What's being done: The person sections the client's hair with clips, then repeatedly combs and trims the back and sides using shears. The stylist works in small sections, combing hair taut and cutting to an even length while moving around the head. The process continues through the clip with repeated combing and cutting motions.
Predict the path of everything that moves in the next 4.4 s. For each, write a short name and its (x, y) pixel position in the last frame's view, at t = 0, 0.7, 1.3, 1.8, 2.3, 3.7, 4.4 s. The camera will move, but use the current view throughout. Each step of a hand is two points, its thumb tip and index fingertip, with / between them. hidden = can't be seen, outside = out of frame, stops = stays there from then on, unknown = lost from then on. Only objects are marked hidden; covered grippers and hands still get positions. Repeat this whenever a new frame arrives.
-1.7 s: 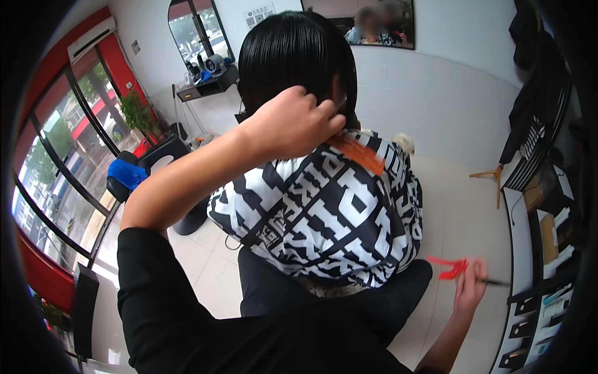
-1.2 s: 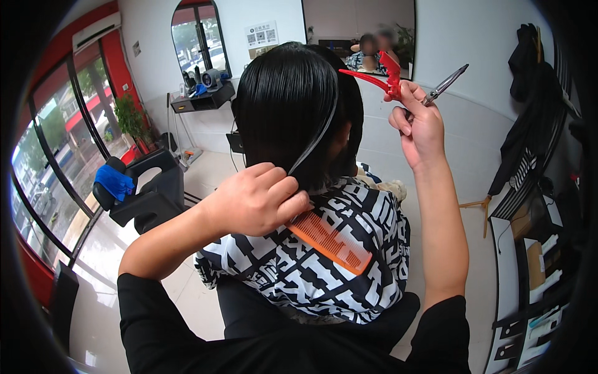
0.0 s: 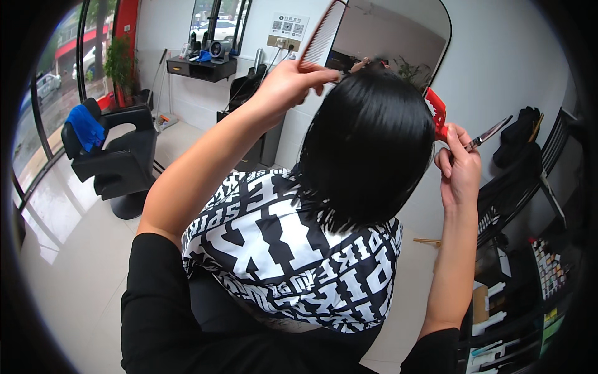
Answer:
orange comb: (320, 37) (350, 44) (353, 56) (404, 113) (417, 101) (411, 24) hidden
red hair clip: (437, 115) (391, 88) (364, 108) (332, 157) (331, 152) (415, 65) (465, 145)
metal hair shears: (482, 137) (471, 88) (449, 118) (375, 190) (320, 180) (471, 81) (496, 168)
left hand: (338, 76)/(333, 81) (356, 80)/(346, 89) (338, 93)/(329, 93) (397, 146)/(339, 132) (368, 130)/(338, 113) (388, 55)/(398, 53) (404, 29)/(419, 30)
right hand: (453, 126)/(443, 126) (424, 92)/(421, 98) (400, 114)/(396, 114) (383, 168)/(384, 167) (374, 175)/(376, 167) (441, 86)/(432, 86) (475, 158)/(466, 152)

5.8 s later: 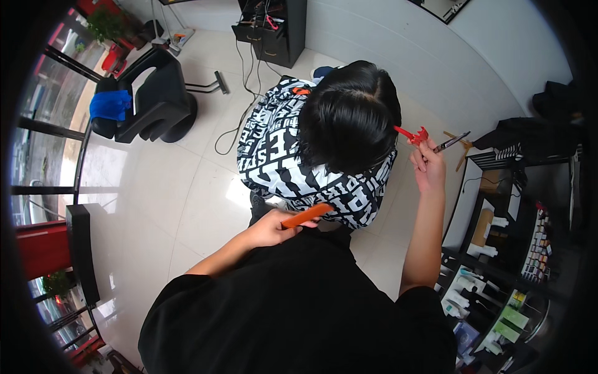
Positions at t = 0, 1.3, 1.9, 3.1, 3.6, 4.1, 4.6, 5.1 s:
orange comb: (304, 217) (330, 73) (333, 149) (373, 115) (383, 50) (385, 56) (317, 165) (343, 111)
red hair clip: (414, 137) (319, 114) (313, 187) (417, 189) (379, 97) (360, 88) (364, 91) (364, 91)
metal hair shears: (448, 143) (382, 154) (312, 220) (450, 216) (437, 109) (421, 103) (358, 191) (358, 188)
left hand: (298, 230)/(315, 224) (318, 94)/(314, 97) (316, 162)/(293, 160) (335, 112)/(355, 102) (371, 63)/(368, 71) (389, 68)/(382, 76) (306, 201)/(338, 187) (276, 166)/(281, 162)
right hand: (423, 139)/(415, 130) (364, 130)/(365, 126) (329, 184)/(335, 180) (429, 193)/(429, 188) (401, 99)/(398, 99) (396, 98)/(393, 99) (333, 188)/(308, 203) (366, 155)/(364, 140)

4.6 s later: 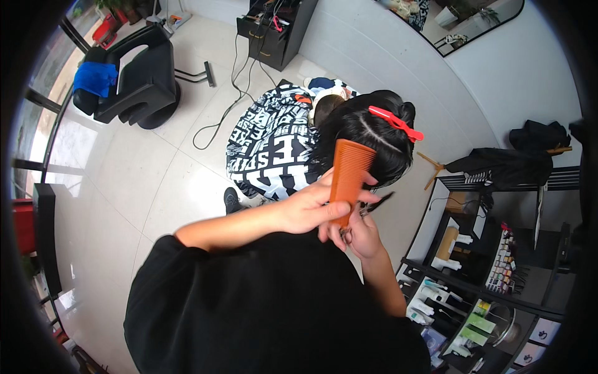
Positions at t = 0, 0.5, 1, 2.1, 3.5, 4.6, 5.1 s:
orange comb: (349, 180) (372, 133) (325, 206) (337, 224) (375, 167) (397, 154) (355, 174)
metal hair shears: (376, 206) (376, 203) (365, 235) (345, 234) (399, 214) (374, 232) (333, 234)
left hand: (350, 212)/(372, 202) (282, 172)/(287, 168) (270, 184)/(273, 182) (254, 211)/(260, 207) (215, 200)/(219, 199) (336, 91)/(345, 100) (344, 91)/(346, 128)
right hand: (354, 201)/(326, 213) (386, 175)/(389, 163) (368, 220)/(356, 211) (354, 218)/(345, 219) (396, 199)/(391, 192) (392, 200)/(400, 189) (358, 215)/(358, 199)

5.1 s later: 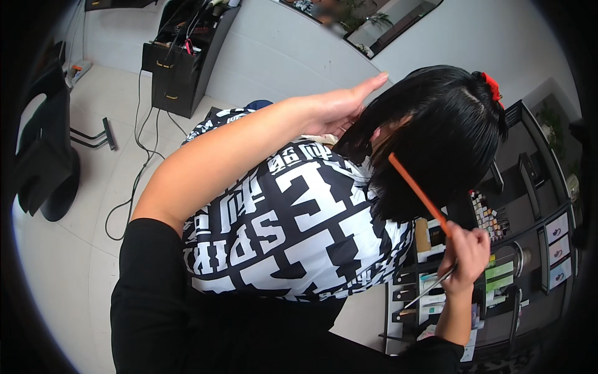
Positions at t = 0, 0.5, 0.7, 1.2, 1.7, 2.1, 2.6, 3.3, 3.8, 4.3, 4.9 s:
orange comb: (420, 194) (469, 142) (450, 143) (415, 214) (389, 206) (487, 135) (423, 169) (473, 147) (405, 178) (400, 189) (423, 223)
metal hair shears: (435, 284) (480, 246) (449, 242) (451, 265) (417, 246) (492, 216) (445, 227) (471, 203) (410, 220) (399, 234) (452, 258)
left hand: (384, 74)/(375, 136) (370, 110)/(361, 117) (362, 121)/(357, 116) (340, 122)/(350, 128) (344, 145)/(361, 149) (364, 156)/(376, 161) (390, 143)/(358, 106) (430, 177)/(414, 195) (435, 196)/(418, 181) (424, 188)/(409, 175) (435, 203)/(423, 199)
right hand: (450, 242)/(453, 221) (483, 202)/(490, 190) (466, 198)/(473, 188) (446, 228)/(453, 219) (416, 219)/(417, 212) (492, 176)/(496, 158) (443, 195)/(446, 188) (473, 175)/(474, 161) (415, 192)/(419, 187) (406, 204)/(416, 198) (441, 236)/(443, 222)

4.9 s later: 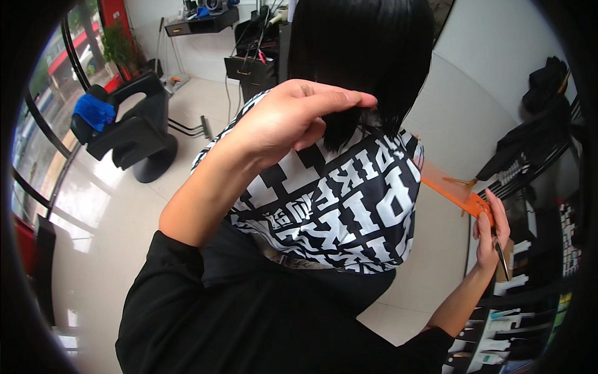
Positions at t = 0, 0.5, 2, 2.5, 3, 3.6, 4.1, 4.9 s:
orange comb: (455, 192) (424, 96) hidden hidden (439, 4) outside (356, 132) outside
metal hair shears: (500, 254) (493, 156) hidden hidden hidden (500, 50) (439, 193) (488, 41)
left hand: (352, 91)/(365, 104) (357, 141)/(367, 127) (396, 96)/(399, 109) (403, 99)/(406, 108) (395, 107)/(413, 117) (369, 109)/(394, 108) (250, 38)/(377, 83) (356, 99)/(360, 123)
right hand: (483, 214)/(486, 192) (444, 108)/(440, 93) unknown

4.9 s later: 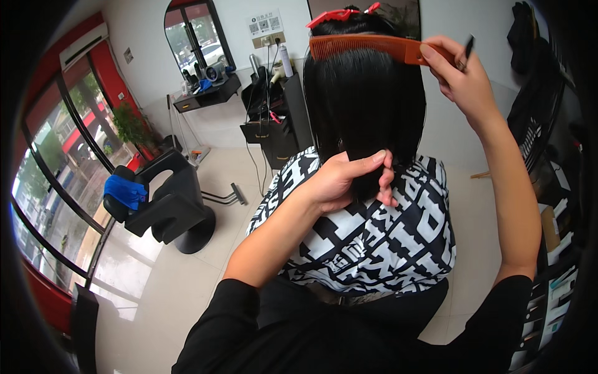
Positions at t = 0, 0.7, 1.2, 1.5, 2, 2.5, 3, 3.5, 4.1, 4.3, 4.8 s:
orange comb: (376, 49) (374, 160) (383, 175) (382, 184) (377, 230) (333, 190) (336, 186) stops
metal hair shears: (465, 54) (447, 189) (443, 204) (439, 219) (433, 259) (369, 238) (414, 239) (422, 232) stops
left hand: (381, 150)/(389, 168) (309, 152)/(326, 146) (357, 150)/(381, 168) (356, 164)/(378, 175) (358, 168)/(386, 176) (358, 177)/(381, 174) (358, 173)/(387, 177) (351, 179)/(384, 178) (349, 180)/(380, 181) (348, 184)/(378, 179) (348, 186)/(378, 180)
right hand: (422, 50)/(417, 57) (419, 159)/(417, 156) (422, 172)/(421, 167) (421, 185)/(421, 177) (417, 227)/(420, 221) (368, 278)/(372, 241) (414, 270)/(416, 237) (418, 265)/(423, 231) stops

